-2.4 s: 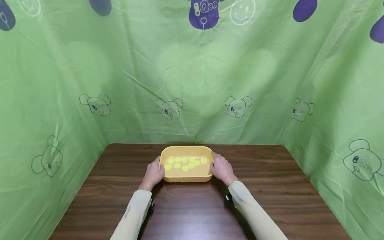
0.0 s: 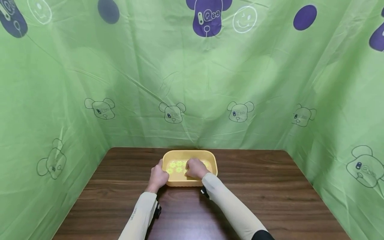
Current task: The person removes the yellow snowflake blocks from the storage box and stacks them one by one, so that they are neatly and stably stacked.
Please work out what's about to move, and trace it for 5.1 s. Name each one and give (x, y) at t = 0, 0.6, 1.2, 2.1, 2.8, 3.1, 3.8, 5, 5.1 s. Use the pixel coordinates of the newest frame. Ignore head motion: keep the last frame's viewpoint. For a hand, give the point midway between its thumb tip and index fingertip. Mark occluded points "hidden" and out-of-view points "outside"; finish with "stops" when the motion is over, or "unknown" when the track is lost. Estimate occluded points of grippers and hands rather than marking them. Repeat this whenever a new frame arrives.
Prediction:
yellow snowflake block: hidden (186, 171) (192, 160) (238, 170) (239, 172) stops
right hand: (185, 175) (184, 173) (190, 161) (238, 169) (239, 173) (239, 173) (238, 173) (195, 159) (193, 162)

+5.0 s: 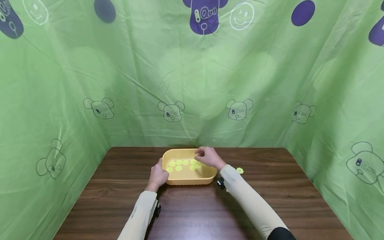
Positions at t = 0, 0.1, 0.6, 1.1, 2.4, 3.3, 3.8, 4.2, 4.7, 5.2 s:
yellow snowflake block: (193, 167) (193, 167) (193, 167) (193, 167) (191, 167) (193, 167) (210, 152) (232, 149) (241, 164) (240, 169)
right hand: (194, 157) (192, 160) (191, 169) (190, 170) (189, 169) (191, 169) (209, 154) (231, 150) (242, 163) (241, 169)

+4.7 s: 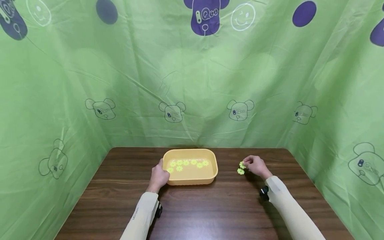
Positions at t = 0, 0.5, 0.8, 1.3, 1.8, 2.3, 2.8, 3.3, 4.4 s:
right hand: (243, 164) (242, 170) (241, 170) (242, 170) (241, 171) (242, 171) (242, 171) (241, 171) (206, 153)

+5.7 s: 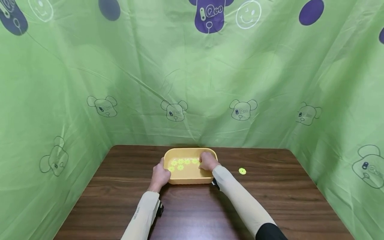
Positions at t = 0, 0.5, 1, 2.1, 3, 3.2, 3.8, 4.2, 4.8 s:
yellow snowflake block: (200, 165) (199, 164) (200, 163) (219, 156) (242, 168) stops
right hand: (199, 167) (200, 166) (199, 166) (219, 157) (243, 167) stops

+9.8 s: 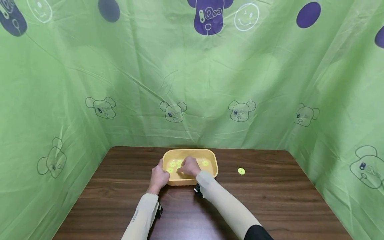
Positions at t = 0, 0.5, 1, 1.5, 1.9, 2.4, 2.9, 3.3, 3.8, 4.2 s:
yellow snowflake block: (178, 169) (179, 169) (178, 168) (177, 166) (183, 161) (213, 156) (239, 166) (241, 170) stops
right hand: (180, 172) (178, 172) (179, 171) (178, 168) (184, 161) (213, 156) (239, 166) (242, 169) stops

